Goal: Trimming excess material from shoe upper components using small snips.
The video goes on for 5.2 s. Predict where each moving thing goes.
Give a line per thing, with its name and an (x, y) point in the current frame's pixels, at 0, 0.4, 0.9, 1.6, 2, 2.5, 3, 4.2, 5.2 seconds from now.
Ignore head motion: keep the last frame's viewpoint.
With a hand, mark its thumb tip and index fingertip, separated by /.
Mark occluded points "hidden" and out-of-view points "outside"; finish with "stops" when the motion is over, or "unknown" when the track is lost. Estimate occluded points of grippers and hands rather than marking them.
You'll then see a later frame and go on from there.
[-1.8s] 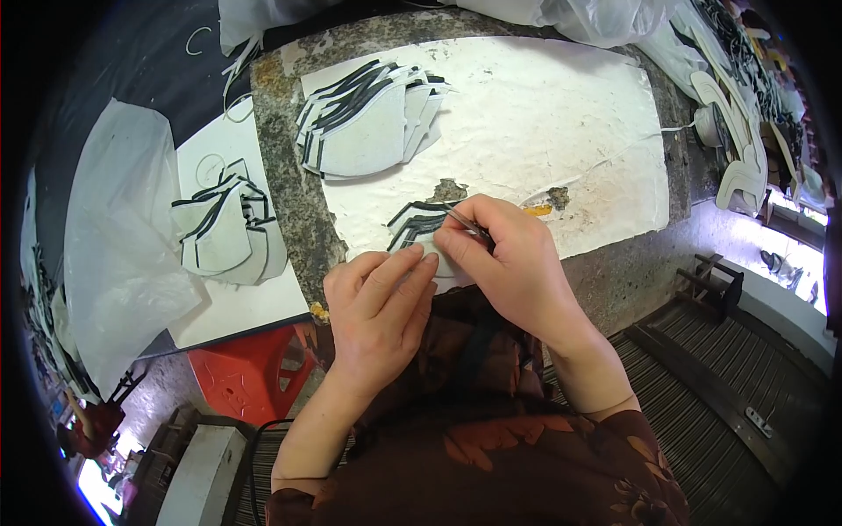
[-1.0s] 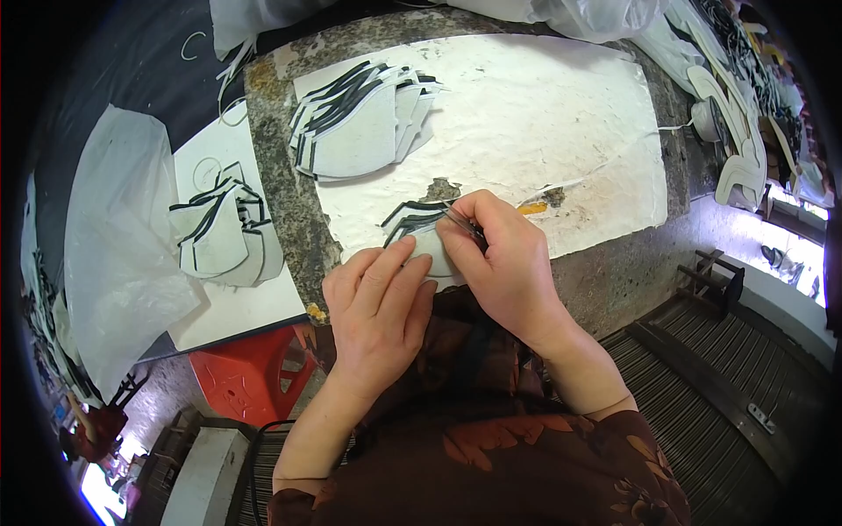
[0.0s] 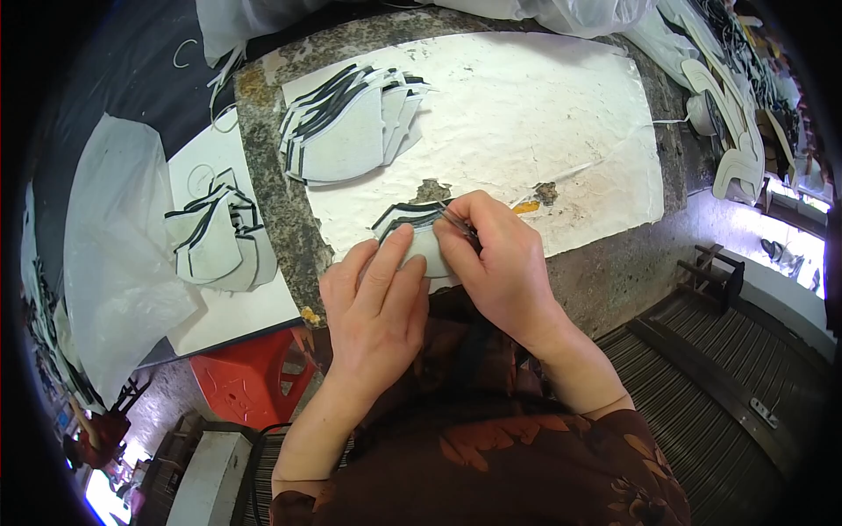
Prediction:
small metal thread snips: (463, 226) (468, 225) (480, 213) (487, 188) (495, 186) (507, 191) (512, 217) (453, 255) (459, 326)
grey shoe upper piece with black edge: (420, 251) (422, 250) (430, 250) (435, 247) (435, 248) (436, 242) (437, 260) (421, 318) (210, 245)
thin white tape strip: (576, 171) (578, 169) (567, 150) (573, 129) (578, 133) (596, 146) (612, 169) (596, 186) (590, 197)
left hand: (416, 283)/(417, 257) (416, 283)/(420, 251) (415, 284)/(429, 237) (411, 284)/(442, 224) (410, 283)/(449, 220) (406, 283)/(428, 222) (458, 272)/(450, 234) (429, 276)/(434, 253) (447, 278)/(446, 235)
right hand: (443, 228)/(455, 221) (447, 230)/(458, 222) (467, 218)/(474, 209) (477, 198)/(487, 192) (483, 196)/(492, 192) (481, 203)/(487, 196) (482, 246)/(479, 245) (459, 249)/(453, 270) (473, 328)/(454, 312)

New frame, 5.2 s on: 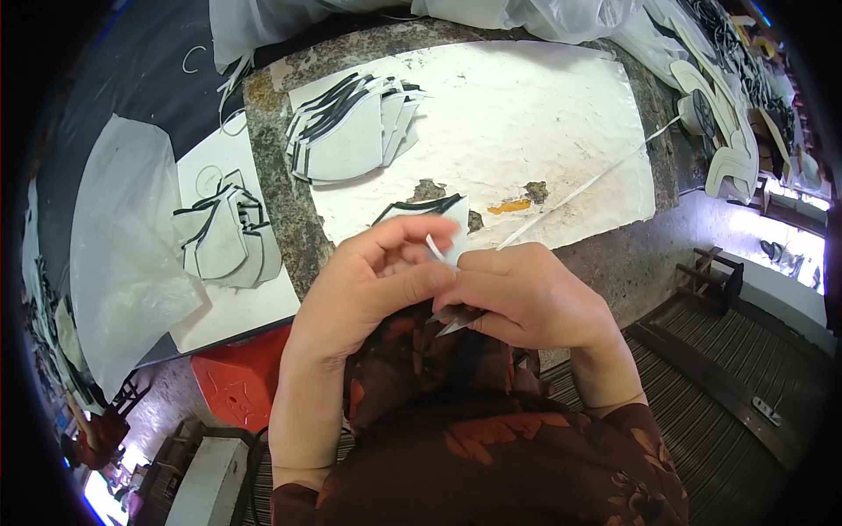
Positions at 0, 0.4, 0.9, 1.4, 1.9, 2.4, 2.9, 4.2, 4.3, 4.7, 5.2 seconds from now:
small metal thread snips: (457, 317) (470, 275) (450, 240) (439, 235) (435, 239) (439, 239) (462, 224) (476, 203) (474, 203) (474, 204) (471, 219)
grey shoe upper piece with black edge: (445, 217) (445, 217) (407, 243) (405, 244) (409, 245) (413, 248) (423, 244) (438, 236) stops
thin white tape strip: (579, 192) (579, 191) (567, 174) (564, 170) (568, 173) (571, 173) (574, 172) (580, 142) stops
left hand: (444, 268)/(444, 231) (427, 280)/(424, 275) (411, 289)/(413, 263) (410, 288)/(416, 259) (406, 284)/(412, 262) (407, 282)/(413, 256) (408, 277)/(418, 241) (432, 273)/(432, 234) (431, 274)/(430, 234) (431, 273)/(426, 234) (429, 273)/(419, 233)
right hand: (470, 320)/(451, 303) (450, 301)/(447, 279) (420, 254)/(427, 253) (427, 237)/(437, 236) (424, 241)/(440, 238) (428, 239)/(442, 237) (448, 222)/(458, 223) (466, 207)/(475, 199) (468, 208)/(474, 200) (473, 209)/(472, 197) (487, 223)/(474, 206)

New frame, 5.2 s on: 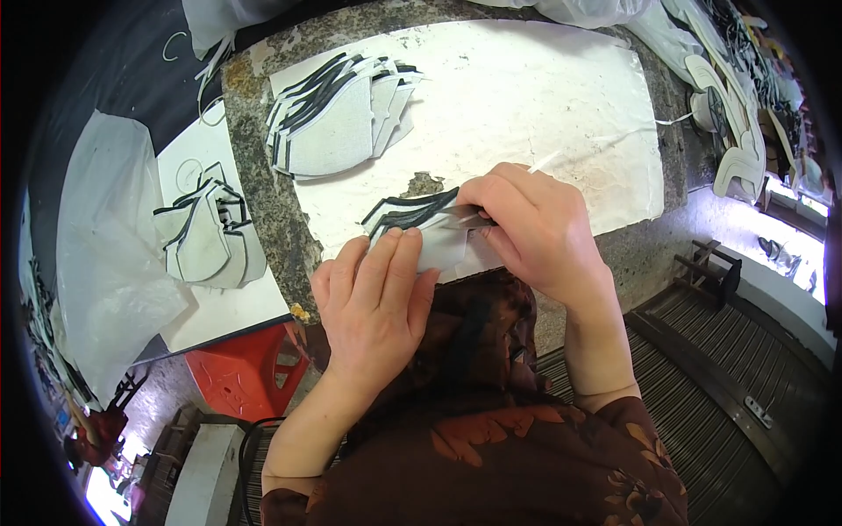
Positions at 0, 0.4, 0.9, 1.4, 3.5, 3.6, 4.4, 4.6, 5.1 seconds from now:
small metal thread snips: (468, 217) (474, 199) (481, 181) (484, 176) (486, 238) (483, 235) (465, 228) (465, 231) (476, 259)
grey shoe upper piece with black edge: (432, 242) (434, 239) (423, 242) (425, 240) (397, 277) (400, 283) (426, 291) (427, 291) (206, 241)
thin white tape strip: (592, 141) (596, 139) (598, 135) (603, 143) (609, 171) stops
left hand: (423, 273)/(412, 230) (424, 271)/(421, 230) (425, 272)/(439, 219) (424, 272)/(445, 210) (428, 241)/(436, 232) (427, 247)/(438, 233) (435, 250)/(447, 225) (438, 250)/(446, 225) (172, 219)/(147, 187)
right hand: (486, 220)/(472, 203) (485, 205)/(474, 187) (471, 186)/(481, 182) (475, 182)/(490, 183) (500, 248)/(479, 225) (496, 244)/(480, 221) (478, 213)/(455, 231) (471, 210)/(450, 236) (466, 270)/(447, 251)

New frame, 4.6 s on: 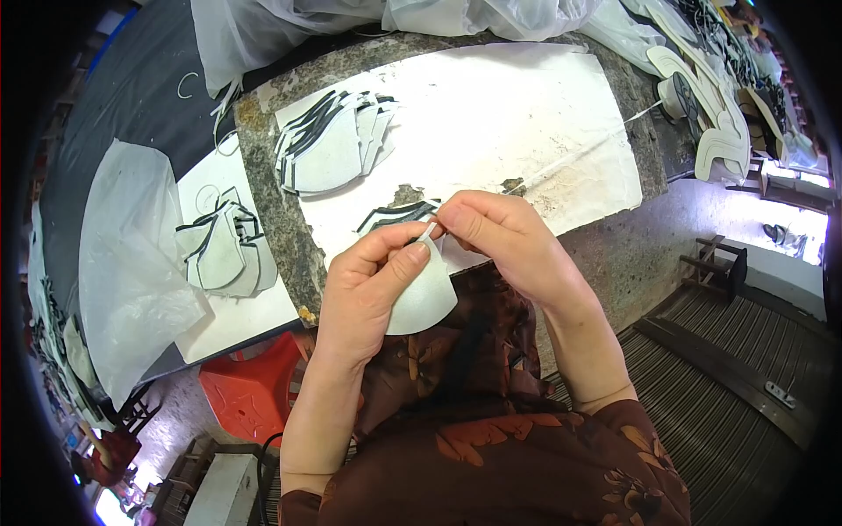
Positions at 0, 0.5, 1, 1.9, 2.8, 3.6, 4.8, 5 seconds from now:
small metal thread snips: (443, 229) (457, 255) (435, 307) (427, 238) (421, 234) (420, 227) (417, 228) (423, 224)
grey shoe upper piece with black edge: (420, 291) (226, 253) stops
grey shoe upper piece with black edge: (404, 220) (404, 220) (404, 220) (399, 249) stops
thin white tape strip: (563, 166) (568, 166) (559, 176) (544, 166) stops
left hand: (422, 247)/(429, 228) (197, 229)/(175, 202) (408, 273)/(411, 266) (394, 287)/(397, 260) (391, 289)/(397, 260) stops
right hand: (445, 209)/(433, 236) (450, 265)/(431, 249) (444, 304)/(417, 292) (404, 246)/(413, 245) (405, 238)/(415, 236) stops

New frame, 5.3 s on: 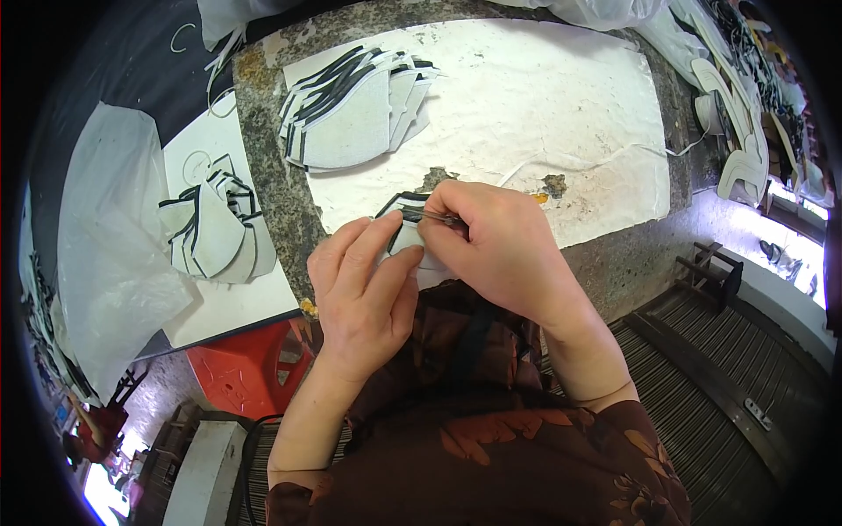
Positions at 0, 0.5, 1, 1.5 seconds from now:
small metal thread snips: (445, 218) (444, 218) (464, 209) (470, 211)
grey shoe upper piece with black edge: (416, 241) (417, 242) (427, 242) (433, 241)
left hand: (400, 275)/(410, 249) (402, 275)/(412, 250) (402, 269)/(411, 242) (402, 264)/(418, 227)
right hand: (432, 223)/(443, 223) (430, 221)/(442, 221) (449, 208)/(461, 207) (456, 209)/(465, 209)

